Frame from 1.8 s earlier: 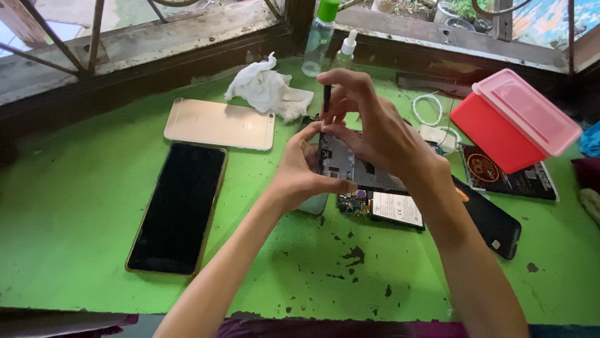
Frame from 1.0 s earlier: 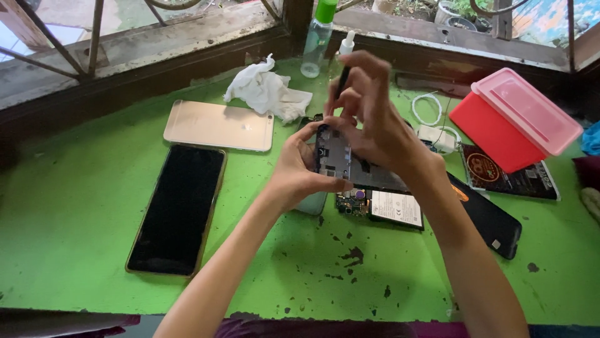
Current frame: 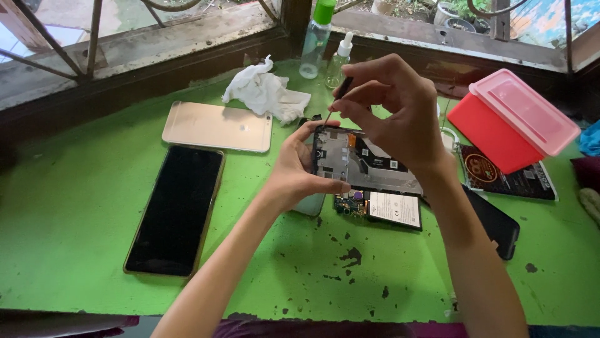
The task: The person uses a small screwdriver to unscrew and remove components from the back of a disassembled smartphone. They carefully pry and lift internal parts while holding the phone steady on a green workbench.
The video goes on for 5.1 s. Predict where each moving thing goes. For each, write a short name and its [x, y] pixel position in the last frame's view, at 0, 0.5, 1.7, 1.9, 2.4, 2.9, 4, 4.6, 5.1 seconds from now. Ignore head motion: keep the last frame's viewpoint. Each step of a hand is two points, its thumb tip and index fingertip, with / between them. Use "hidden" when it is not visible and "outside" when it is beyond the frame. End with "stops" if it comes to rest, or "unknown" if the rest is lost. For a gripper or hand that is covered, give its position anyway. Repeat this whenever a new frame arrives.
small black screwdriver: [340, 94] [334, 98] [339, 111] [340, 113] [336, 109] stops
right hand: [336, 106]/[347, 74] [333, 109]/[343, 83] [336, 117]/[347, 106] [341, 118]/[348, 113] [338, 107]/[337, 97] [335, 103]/[339, 85] [344, 94]/[342, 78] [331, 105]/[338, 87] [346, 99]/[336, 94]

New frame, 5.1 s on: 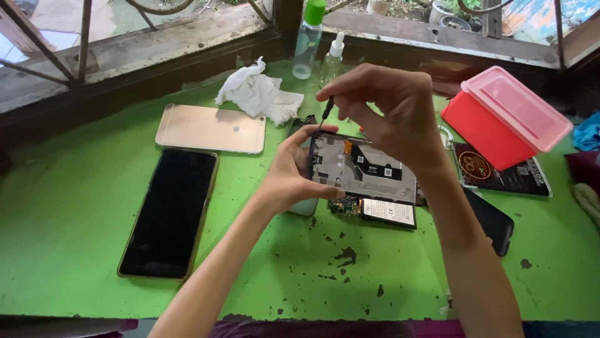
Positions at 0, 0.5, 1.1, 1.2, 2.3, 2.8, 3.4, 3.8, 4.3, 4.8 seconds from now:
small black screwdriver: [328, 107] [328, 104] [332, 104] [332, 109] [330, 107] [330, 107] [330, 107] [331, 110] [329, 107] [341, 111]
right hand: [336, 99]/[325, 94] [324, 108]/[326, 83] [318, 113]/[323, 90] [321, 104]/[327, 87] [327, 105]/[328, 86] [322, 113]/[329, 94] [337, 98]/[331, 85] [322, 109]/[329, 89] [331, 103]/[328, 86] [336, 109]/[343, 89]

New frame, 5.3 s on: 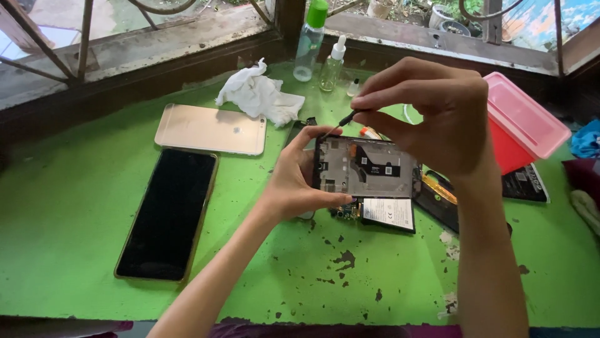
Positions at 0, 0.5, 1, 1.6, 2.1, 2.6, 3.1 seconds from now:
small black screwdriver: [348, 118] [346, 123] [348, 125] [353, 122] [420, 62] hidden hidden
right hand: [351, 115]/[357, 107] [350, 129]/[360, 109] [349, 131]/[358, 114] [356, 122]/[365, 107] [433, 48]/[404, 37] [348, 148]/[343, 130] [349, 150]/[346, 136]

